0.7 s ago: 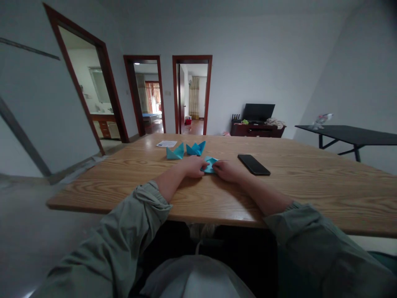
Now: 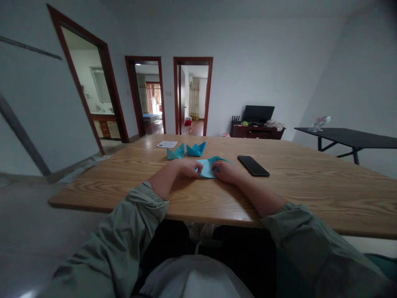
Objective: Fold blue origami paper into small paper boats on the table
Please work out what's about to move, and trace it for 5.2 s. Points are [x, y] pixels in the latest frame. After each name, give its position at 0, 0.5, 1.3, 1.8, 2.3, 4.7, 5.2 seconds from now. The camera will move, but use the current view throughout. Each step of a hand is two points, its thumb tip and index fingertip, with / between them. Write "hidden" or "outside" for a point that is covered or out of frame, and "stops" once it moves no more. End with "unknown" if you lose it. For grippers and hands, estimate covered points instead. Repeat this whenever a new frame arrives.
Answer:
light blue origami paper sheet: [210, 167] [211, 167] [217, 166] [217, 166] [217, 164] [208, 169] [208, 170]
left hand: [197, 178]/[199, 176] [207, 168]/[205, 171] unknown
right hand: [215, 172]/[213, 170] [211, 171]/[210, 164] [234, 159]/[233, 160] [230, 165]/[230, 165] [228, 163]/[231, 161] [206, 175]/[206, 168] [210, 169]/[214, 166]

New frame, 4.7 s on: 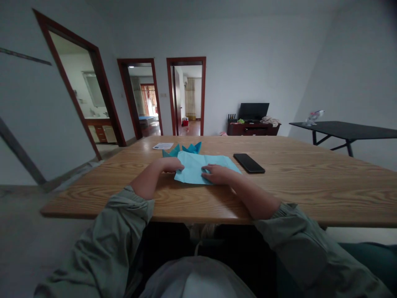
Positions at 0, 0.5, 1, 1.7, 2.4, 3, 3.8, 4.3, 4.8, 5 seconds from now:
left hand: [183, 171]/[178, 172] [182, 174]/[177, 174] [182, 162]/[182, 152] [205, 167]/[207, 165] [197, 165]/[189, 159] [191, 162]/[184, 158] [203, 165]/[198, 159] [195, 165]/[193, 159] [166, 147]/[162, 139] [165, 149]/[162, 147]
right hand: [201, 175]/[202, 168] [205, 168]/[210, 166] [195, 170]/[195, 163] [198, 172]/[197, 162] [210, 164]/[213, 158] [210, 164]/[213, 159] [208, 165]/[211, 159] stops

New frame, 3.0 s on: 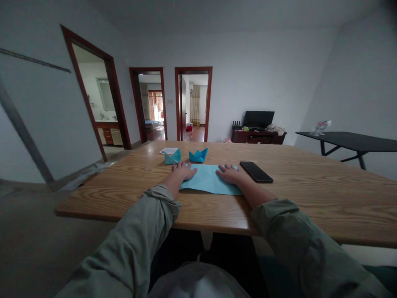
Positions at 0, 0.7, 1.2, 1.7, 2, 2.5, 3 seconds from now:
light blue paper boat: [172, 157] [172, 157] [172, 157] [172, 157] [180, 155] [189, 143] [169, 136]
left hand: [198, 168]/[191, 163] [210, 172]/[204, 165] [202, 171]/[200, 165] [175, 152]/[170, 144] [173, 154]/[170, 152] [176, 158]/[174, 151] [172, 153]/[171, 152]
right hand: [217, 171]/[220, 166] [215, 171]/[217, 166] [217, 172]/[218, 167] [217, 172]/[219, 167] [215, 171]/[216, 167] [217, 177]/[212, 169] [209, 175]/[207, 169]

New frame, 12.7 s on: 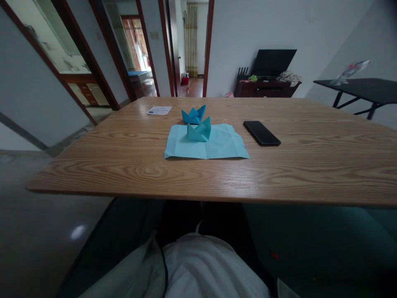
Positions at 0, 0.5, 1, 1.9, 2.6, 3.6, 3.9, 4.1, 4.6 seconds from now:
light blue paper boat: [199, 132] [199, 132] [199, 132] [203, 133] [205, 111] [208, 127] [208, 123] [209, 118] [203, 110]

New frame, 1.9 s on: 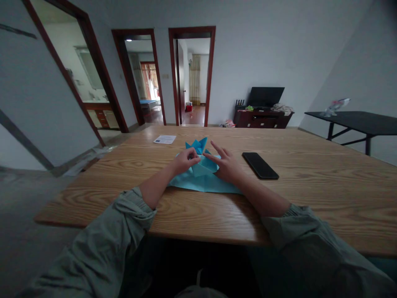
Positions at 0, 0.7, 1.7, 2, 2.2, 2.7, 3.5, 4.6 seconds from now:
light blue paper boat: [203, 166] [205, 148] [208, 162] [208, 159] [209, 154] [204, 147] [202, 157] [206, 171]
left hand: [201, 159]/[196, 159] [206, 153]/[203, 149] [208, 175]/[207, 171] [202, 174]/[197, 170] [198, 167]/[195, 158] [199, 158]/[194, 142] [203, 156]/[202, 154] [210, 165]/[209, 164]
right hand: [214, 169]/[204, 154] [204, 158]/[205, 163] [219, 152]/[212, 160] [220, 154]/[221, 153] [224, 151]/[224, 151] [220, 157]/[224, 154] [211, 160]/[213, 151] [213, 160]/[213, 163]

